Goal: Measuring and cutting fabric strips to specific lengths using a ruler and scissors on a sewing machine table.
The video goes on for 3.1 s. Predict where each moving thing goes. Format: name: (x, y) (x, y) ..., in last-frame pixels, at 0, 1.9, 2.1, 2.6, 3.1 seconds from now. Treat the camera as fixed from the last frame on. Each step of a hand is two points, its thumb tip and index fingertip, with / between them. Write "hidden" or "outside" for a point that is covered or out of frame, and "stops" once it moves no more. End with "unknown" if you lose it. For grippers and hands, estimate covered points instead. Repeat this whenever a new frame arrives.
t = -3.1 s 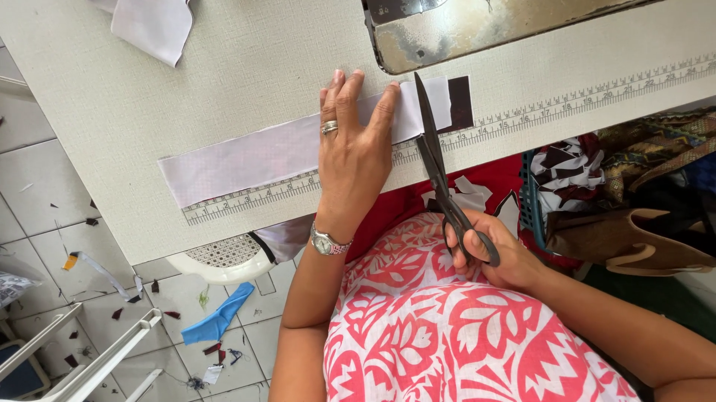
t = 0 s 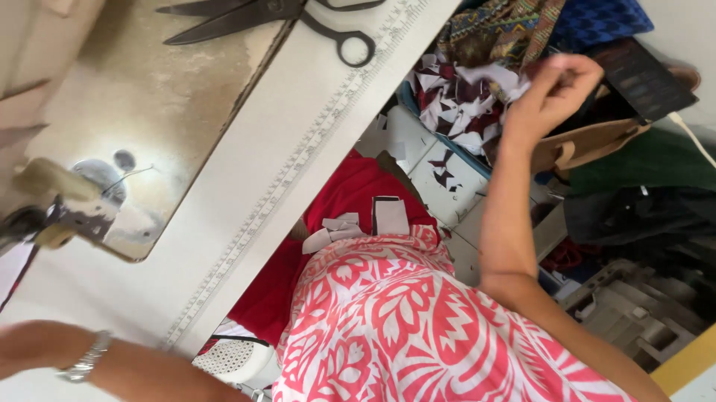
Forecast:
white-backed dark red fabric strip: (498, 78) (149, 332) (146, 319) (195, 267) (217, 248)
left hand: outside/(13, 309) outside (122, 365)/(137, 345) (131, 333)/(111, 341) (146, 324)/(134, 334)
right hand: (553, 67)/(547, 69) (267, 140)/(269, 114) (199, 262)/(179, 243) (250, 184)/(233, 182) (280, 142)/(276, 126)

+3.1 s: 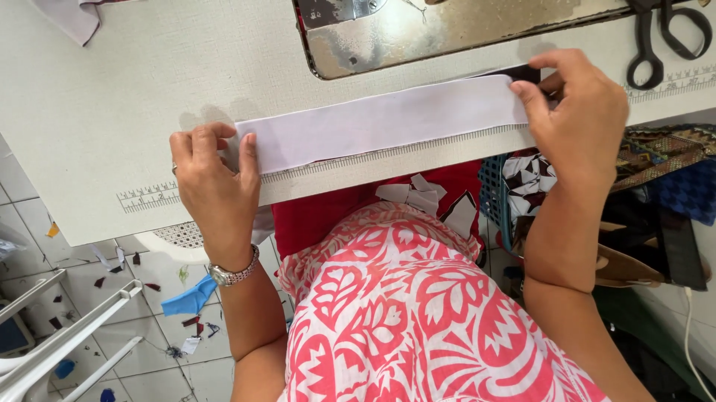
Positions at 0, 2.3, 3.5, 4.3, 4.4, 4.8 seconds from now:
black tailor scissors: (654, 20) outside (378, 182) (378, 177) (376, 174) (389, 168)
white-backed dark red fabric strip: (383, 122) (236, 144) (244, 140) (241, 137) (239, 136) (222, 144)
left hand: (247, 135)/(230, 134) (319, 125)/(316, 113) (320, 119)/(327, 89) (325, 117)/(327, 88) (327, 116)/(327, 88) (321, 130)/(298, 94)
right hand: (513, 80)/(532, 64) (640, 69)/(682, 35) (385, 240)/(384, 247) (392, 231)/(392, 244) (390, 227)/(390, 241) (378, 219)/(395, 200)

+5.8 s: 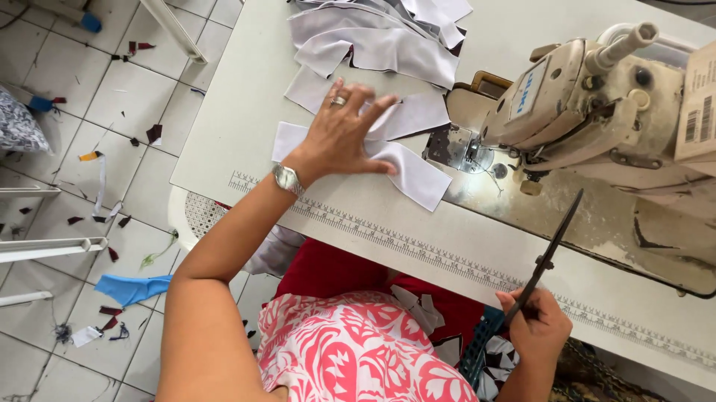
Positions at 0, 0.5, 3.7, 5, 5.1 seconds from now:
black tailor scissors: (544, 262) (550, 260) hidden (662, 347) (662, 347)
white-backed dark red fabric strip: (375, 109) (373, 127) hidden hidden hidden
left hand: (396, 176)/(395, 97) (381, 118)/(366, 94) (343, 226)/(347, 203) (467, 337)/(487, 324) (465, 358)/(479, 348)
right hand: (503, 293)/(510, 300) (505, 292)/(513, 299) (517, 376)/(525, 383) unknown

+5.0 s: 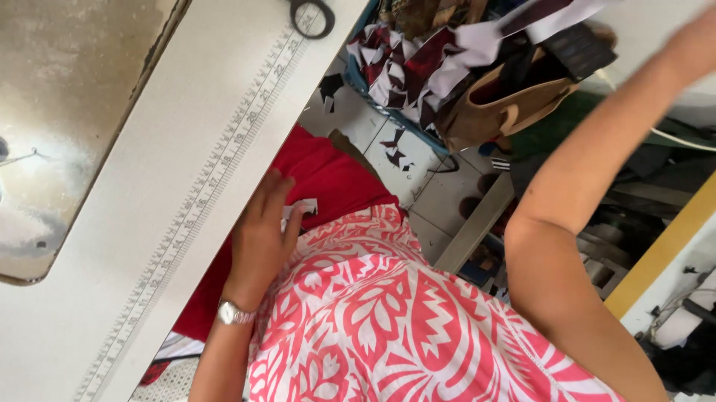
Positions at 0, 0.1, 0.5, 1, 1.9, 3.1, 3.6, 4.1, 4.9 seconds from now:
bunch of white and maroon fabric strips: hidden (457, 52) (343, 204) (326, 198) (319, 199) (301, 172) (307, 168) (318, 165) (289, 207)
left hand: (305, 206)/(295, 179) (326, 216)/(321, 194) (369, 215)/(383, 203) (348, 216)/(345, 214) (344, 218)/(340, 218) (290, 194)/(316, 214) (319, 190)/(340, 212) (334, 189)/(346, 184) (273, 269)/(298, 301)

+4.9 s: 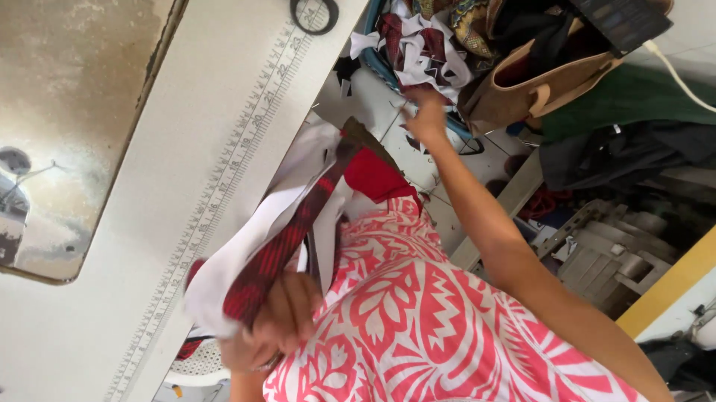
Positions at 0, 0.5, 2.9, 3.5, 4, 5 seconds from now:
bunch of white and maroon fabric strips: (274, 240) (271, 237) hidden (369, 105) (216, 299) (284, 235)
red and black dotted fabric strip: hidden hidden outside (557, 12) (394, 147) (221, 291)
left hand: (254, 311)/(284, 337) (293, 288)/(316, 281) unknown
right hand: (405, 108)/(396, 101) (455, 27)/(453, 27) outside outside (390, 104)/(359, 49) (357, 170)/(340, 145)

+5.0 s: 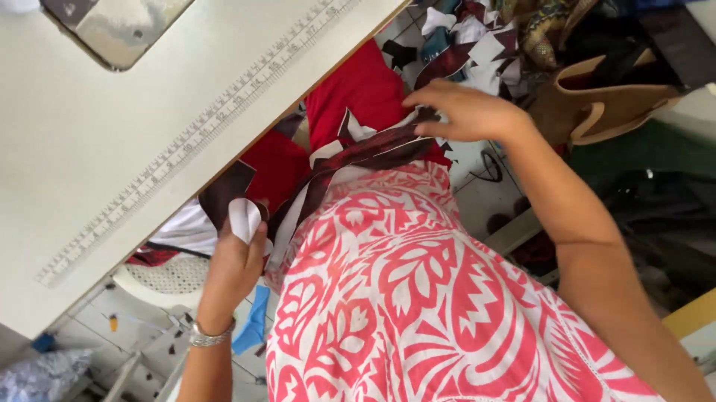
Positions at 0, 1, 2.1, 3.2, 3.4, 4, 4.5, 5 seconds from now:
bunch of white and maroon fabric strips: (330, 170) (317, 198) stops
red and black dotted fabric strip: (241, 207) (124, 182) (70, 186) (188, 129) (170, 135) (168, 140) (163, 146) (147, 166)
left hand: (264, 228)/(260, 221) outside outside (67, 199)/(56, 207) (46, 210)/(43, 208) (42, 223)/(32, 219) (21, 242)/(26, 233) (50, 244)/outside
right hand: (422, 133)/(411, 107) (348, 96)/(322, 92) (243, 179)/(202, 142) (341, 38)/(344, 21) (296, 49)/(295, 35) (287, 41)/(275, 16) (282, 33)/(272, 12) (256, 54)/(255, 40)

